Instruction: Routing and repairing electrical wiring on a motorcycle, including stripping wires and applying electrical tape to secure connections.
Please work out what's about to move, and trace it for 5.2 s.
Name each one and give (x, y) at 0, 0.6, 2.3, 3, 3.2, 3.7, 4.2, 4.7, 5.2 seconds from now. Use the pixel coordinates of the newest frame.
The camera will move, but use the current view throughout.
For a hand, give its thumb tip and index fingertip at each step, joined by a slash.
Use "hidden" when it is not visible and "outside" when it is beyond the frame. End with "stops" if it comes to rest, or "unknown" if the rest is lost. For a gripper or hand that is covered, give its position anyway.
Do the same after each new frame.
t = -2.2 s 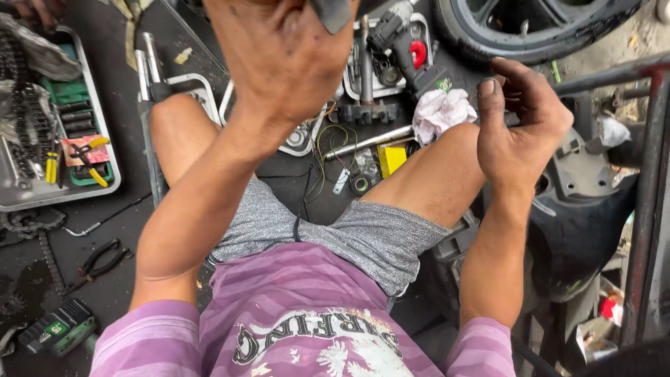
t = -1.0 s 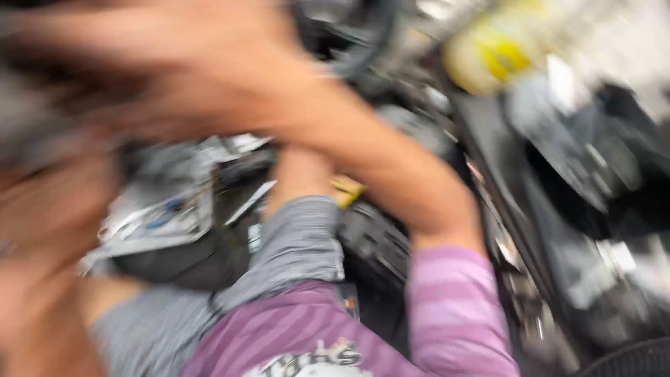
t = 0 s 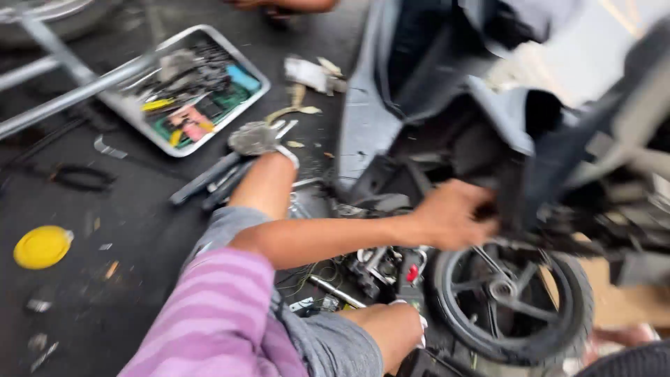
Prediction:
small folded dark sandpaper piece: hidden hidden hidden hidden hidden (373, 295) (396, 295) (408, 285) (419, 279)
left hand: (492, 207)/(484, 197) (497, 214)/(500, 224) (272, 120)/(275, 118) (101, 183)/(98, 187) (246, 199)/(249, 200) (371, 302)/(376, 289) (395, 300)/(405, 290) (416, 282)/(427, 282) (416, 286)/(415, 275)
right hand: (282, 155)/(293, 128) (269, 188)/(275, 164) (272, 267)/(275, 260) (296, 250)/(295, 244) (307, 245)/(312, 234) (365, 300)/(367, 308) (382, 301)/(383, 305) (396, 292)/(400, 283) (418, 285)/(413, 284)

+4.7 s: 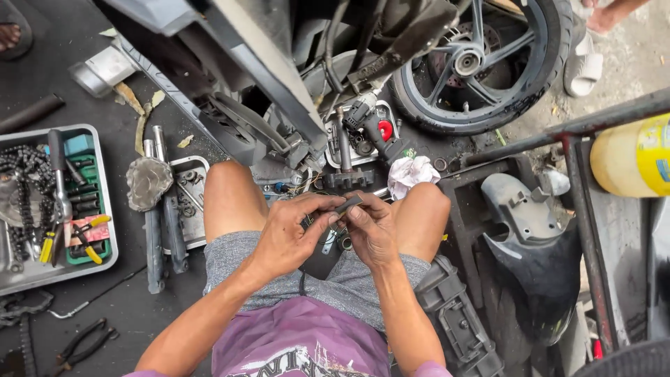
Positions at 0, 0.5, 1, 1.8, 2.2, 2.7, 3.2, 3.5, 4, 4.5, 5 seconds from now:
small folded dark sandpaper piece: (347, 205) (346, 196) (378, 179) (371, 129) (360, 118) (375, 125) (359, 127) (357, 127) (365, 132) (344, 122) (368, 122)
thin motorcycle wire with yellowish connector: hidden hidden hidden (346, 117) (341, 115) (357, 125) (347, 127) (342, 124) (346, 128) (329, 118) (344, 122)
left hand: (338, 213)/(346, 202) (342, 213)/(337, 201) (316, 98)/(321, 85) (358, 128)/(365, 118) (355, 137)/(356, 123) (360, 143)/(359, 133) (358, 138)/(359, 131) (355, 136)/(353, 131) (355, 133)/(349, 134) (352, 133)/(346, 132) (352, 135)/(344, 127)
right hand: (351, 210)/(349, 196) (352, 198)/(350, 199) (380, 188)/(383, 189) (392, 132)/(389, 123) (371, 130)/(372, 128) (386, 130)/(382, 131) (381, 130)/(373, 128) (380, 132)/(370, 132) (384, 131)/(376, 130) (371, 129)/(361, 127) (384, 127)/(374, 123)

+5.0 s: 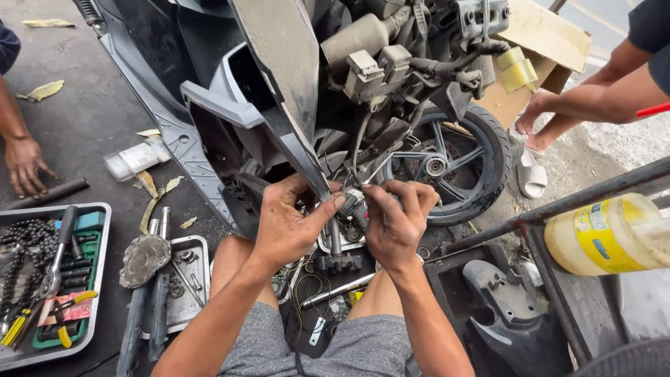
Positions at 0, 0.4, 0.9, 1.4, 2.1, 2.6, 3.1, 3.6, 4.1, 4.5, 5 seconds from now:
small folded dark sandpaper piece: (359, 188) (357, 190) (352, 209) (346, 187) (343, 180) (346, 185) (337, 186) (339, 188) (341, 190) (336, 187) (336, 188)
thin motorcycle wire with yellowish connector: (343, 185) (343, 185) (342, 190) (342, 189) (336, 190) (338, 189) (334, 192) stops
left hand: (349, 193)/(343, 189) (344, 190)/(342, 190) (341, 192)/(343, 196) (342, 189)/(342, 190) (337, 190)/(336, 189) (337, 192)/(339, 186) (337, 191)/(338, 193) (339, 193)/(334, 206) (334, 190)/(335, 200) (330, 192)/(330, 204) (337, 195)/(333, 207)
right hand: (370, 192)/(363, 189) (363, 199)/(359, 197) (360, 212)/(357, 207) (356, 189)/(354, 181) (359, 182)/(363, 176) (347, 190)/(346, 184) (349, 189)/(342, 186) (351, 194)/(342, 188) (352, 196)/(346, 190) (351, 200)/(346, 195) (345, 196)/(349, 190)

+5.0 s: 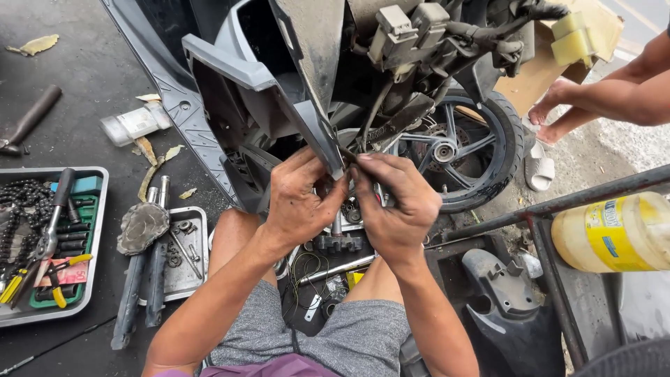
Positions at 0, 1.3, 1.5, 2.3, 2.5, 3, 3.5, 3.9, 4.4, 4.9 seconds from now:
small folded dark sandpaper piece: (350, 156) (357, 149) (367, 151) (393, 152) (392, 156) (399, 185) (401, 200) (387, 194) (404, 180) (373, 158)
thin motorcycle wire with yellowish connector: (345, 165) (347, 157) (359, 159) (375, 163) (375, 153) (362, 148) (365, 152) (364, 151) (357, 147) (358, 149)
left hand: (350, 164)/(345, 177) (339, 159)/(346, 160) (363, 198)/(350, 182) (372, 174)/(380, 168) (372, 176)/(377, 171) (366, 176)/(371, 175) stops
right hand: (358, 166)/(364, 159) (363, 151)/(365, 147) (371, 151)/(363, 157) (406, 141)/(408, 139) (404, 143)/(405, 140) (409, 196)/(410, 190) (406, 198)/(408, 193) (390, 198)/(398, 190) (389, 190)/(405, 174) (375, 165)/(372, 161)

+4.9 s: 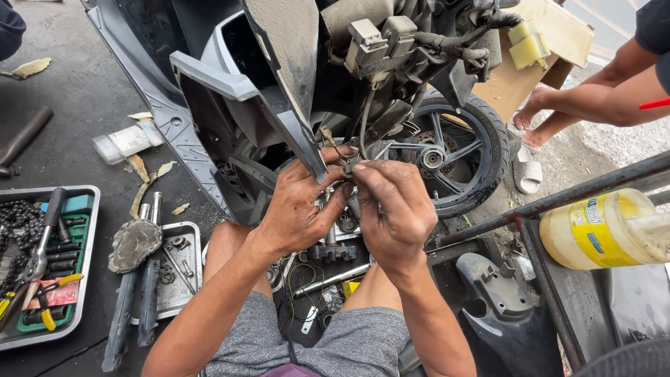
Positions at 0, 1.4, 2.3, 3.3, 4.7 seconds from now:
small folded dark sandpaper piece: (355, 164) (369, 174) (367, 177) (395, 179) (351, 169)
thin motorcycle wire with yellowish connector: (341, 156) (344, 166) (347, 168) (345, 171) (338, 173)
left hand: (349, 182)/(356, 178) (346, 183)/(351, 179) (352, 185)/(363, 184) (344, 188)/(350, 187) (344, 187)/(346, 189)
right hand: (357, 170)/(353, 167) (379, 172)/(370, 171) (373, 174)/(366, 173) (396, 183)/(397, 179) (362, 174)/(357, 172)

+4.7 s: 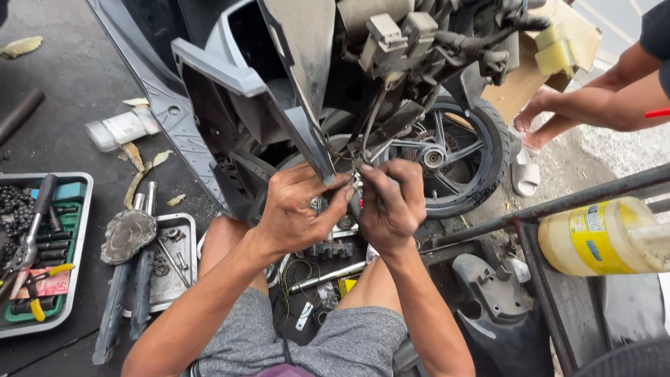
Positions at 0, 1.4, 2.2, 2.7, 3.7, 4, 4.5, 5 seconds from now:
small folded dark sandpaper piece: (359, 167) (362, 164) (361, 170) (359, 169) (354, 168) (358, 172) (331, 250) hidden
thin motorcycle wire with yellowish connector: (347, 171) (346, 167) (348, 169) (348, 170) (346, 162) (348, 167) (351, 155) (353, 165)
left hand: (352, 185)/(354, 187) (344, 183)/(353, 181) (348, 183)/(354, 183) (345, 181)/(353, 179) (342, 185)/(339, 199) (344, 187)/(340, 203) (356, 168)/(356, 166) (320, 210)/(330, 191)
right hand: (370, 172)/(364, 170) (373, 172)/(364, 164) (367, 170)/(362, 165) (367, 171)/(364, 169) (351, 171)/(358, 166) (351, 171)/(358, 168) (323, 254)/(327, 240) (366, 245)/(364, 247)

